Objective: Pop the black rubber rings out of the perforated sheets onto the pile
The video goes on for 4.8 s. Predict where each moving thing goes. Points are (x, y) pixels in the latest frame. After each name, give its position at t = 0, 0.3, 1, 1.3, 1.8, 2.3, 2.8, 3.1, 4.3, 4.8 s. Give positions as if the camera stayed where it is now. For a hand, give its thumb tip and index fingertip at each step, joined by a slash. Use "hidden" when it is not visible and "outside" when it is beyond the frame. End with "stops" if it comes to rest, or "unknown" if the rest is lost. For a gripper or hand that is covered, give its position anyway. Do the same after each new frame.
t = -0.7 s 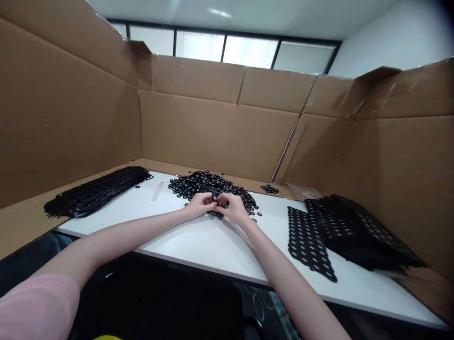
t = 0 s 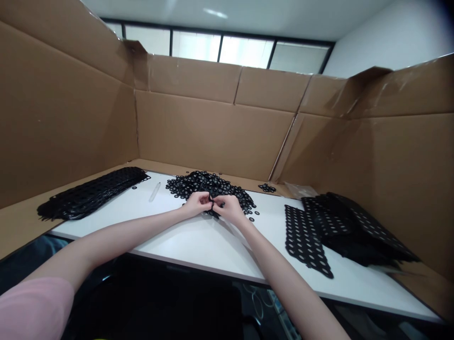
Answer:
right hand: (215, 205)/(211, 206) (214, 204)/(213, 208) (225, 198)/(220, 199) (225, 197)/(220, 199) (220, 198)/(216, 199) (222, 196)/(219, 196) (229, 197)/(227, 197) (221, 197)/(219, 194) (218, 206)/(213, 206) (218, 205)/(214, 205)

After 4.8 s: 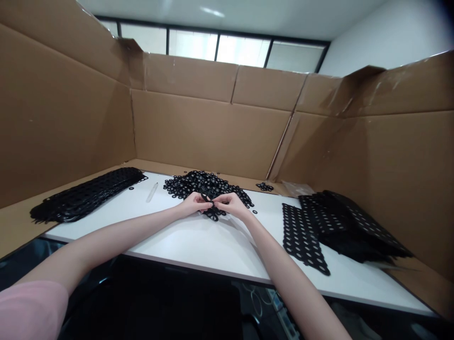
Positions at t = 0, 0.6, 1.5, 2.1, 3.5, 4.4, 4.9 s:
black perforated rubber sheet: (211, 201) (213, 200) (211, 200) (211, 201) (215, 200) (205, 176) (202, 168)
left hand: (213, 205)/(212, 207) (213, 206)/(209, 207) (210, 196)/(207, 201) (213, 203)/(212, 204) (212, 202)/(209, 203) (210, 154)/(209, 156) (208, 145)/(208, 147)
right hand: (215, 204)/(212, 205) (221, 196)/(222, 198) (213, 204)/(213, 200) (214, 204)/(213, 202) (223, 192)/(221, 195) (220, 191)/(220, 183) (190, 227)/(185, 211)

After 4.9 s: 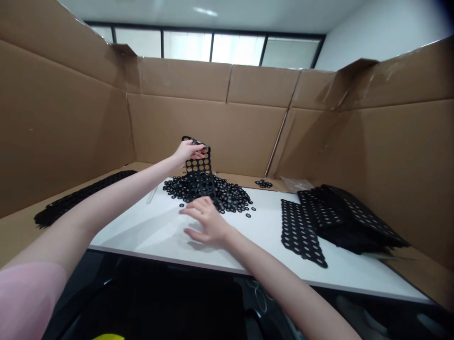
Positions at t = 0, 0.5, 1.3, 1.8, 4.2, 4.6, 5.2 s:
black perforated rubber sheet: (199, 168) (165, 102) (112, 144) (93, 191) hidden hidden hidden
black rubber sheet with rings: (300, 231) (300, 231) (300, 231) (300, 231) (213, 201) (182, 212) (179, 230)
white pen: (151, 196) (151, 196) (151, 196) (151, 196) (152, 173) (155, 190) (160, 219)
left hand: (204, 145)/(204, 147) (172, 62)/(173, 65) (100, 136)/(103, 137) (72, 203)/(58, 219) (157, 170)/(162, 171) (155, 212)/(158, 210) (149, 230)/(165, 228)
right hand: (190, 226)/(184, 211) (204, 207)/(199, 203) (208, 204)/(205, 201) (208, 204)/(206, 202) (222, 180)/(211, 159) (196, 191)/(188, 174) (212, 242)/(192, 235)

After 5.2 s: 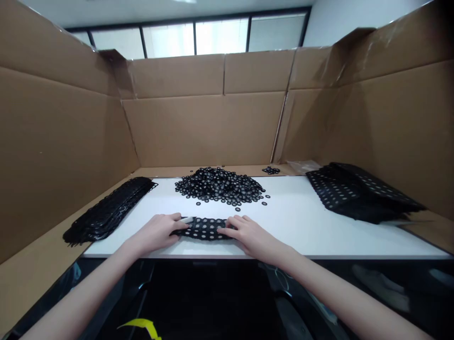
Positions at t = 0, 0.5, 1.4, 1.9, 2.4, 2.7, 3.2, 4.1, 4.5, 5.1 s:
black rubber sheet with rings: (204, 229) (206, 204) (200, 226) (199, 226) (203, 226) (202, 224) (202, 224) (204, 220) (200, 217) (198, 223)
white pen: (184, 221) (190, 200) (177, 217) (190, 184) (198, 194) (209, 195) (213, 198) (218, 198) (218, 195) (199, 206)
left hand: (175, 233)/(189, 229) (185, 209)/(194, 206) (180, 234)/(180, 229) (187, 190)/(188, 176) (206, 186)/(215, 199) (224, 191)/(230, 205) (229, 199)/(231, 202) (232, 200)/(234, 205) (232, 196)/(234, 203) (213, 204)/(220, 206)
right hand: (238, 235)/(218, 231) (236, 211)/(218, 207) (227, 233)/(221, 225) (237, 218)/(234, 216) (239, 217)/(235, 211) (240, 209)/(235, 206) (241, 206)/(236, 204) (255, 237)/(249, 234) (245, 214)/(238, 204) (241, 212)/(236, 207)

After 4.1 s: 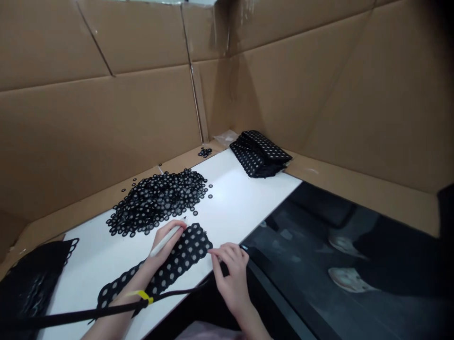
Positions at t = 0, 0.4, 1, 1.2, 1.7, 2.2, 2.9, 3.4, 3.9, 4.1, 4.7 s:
black rubber sheet with rings: (162, 267) (155, 269) (157, 274) (157, 273) (157, 277) (156, 277) (155, 277) (156, 278) (157, 276) (155, 276) (155, 270)
white pen: (167, 240) (165, 239) (149, 269) (151, 268) (153, 274) (147, 271) (147, 268) (149, 271) (148, 277) (142, 269) (157, 234)
left hand: (182, 228)/(186, 228) (180, 225)/(185, 227) (164, 250)/(173, 244) (165, 251)/(174, 245) (166, 255)/(175, 248) (162, 253)/(172, 248) (163, 249)/(171, 247) (164, 250)/(173, 247) (165, 257)/(172, 251) (161, 248)/(171, 257) (172, 221)/(178, 227)
right hand: (215, 256)/(209, 255) (199, 235)/(189, 228) (195, 230)/(189, 226) (194, 231)/(189, 227) (193, 234)/(188, 230) (195, 230)/(190, 229) (194, 230)/(190, 229) (194, 232)/(190, 229) (196, 230)/(192, 227) (196, 228)/(193, 230) (191, 220)/(189, 222)

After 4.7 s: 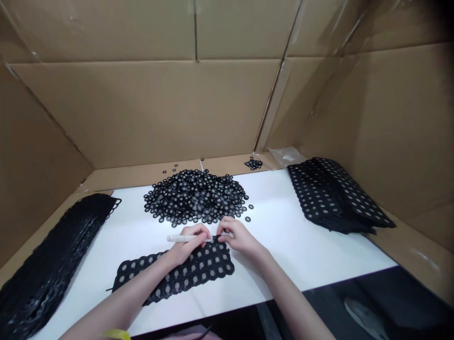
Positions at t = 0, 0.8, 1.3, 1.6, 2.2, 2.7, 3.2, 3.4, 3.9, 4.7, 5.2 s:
white pen: (187, 238) (191, 245) (191, 247) (189, 243) (190, 250) (181, 246) (189, 260) (189, 259) (192, 257) (190, 253) (193, 256)
left hand: (206, 233)/(209, 241) (211, 236)/(214, 249) (211, 237)/(207, 255) (208, 234)/(204, 254) (211, 240)/(205, 258) (200, 233)/(200, 255) (213, 247)/(211, 264) (213, 247)/(211, 264) (214, 243)/(208, 263) (213, 241)/(205, 264) (216, 245)/(211, 267)
right hand: (222, 236)/(219, 237) (223, 236)/(222, 238) (225, 236)/(223, 238) (225, 236)/(224, 239) (223, 237)/(223, 239) (224, 247)/(227, 245) (229, 243)/(228, 243) stops

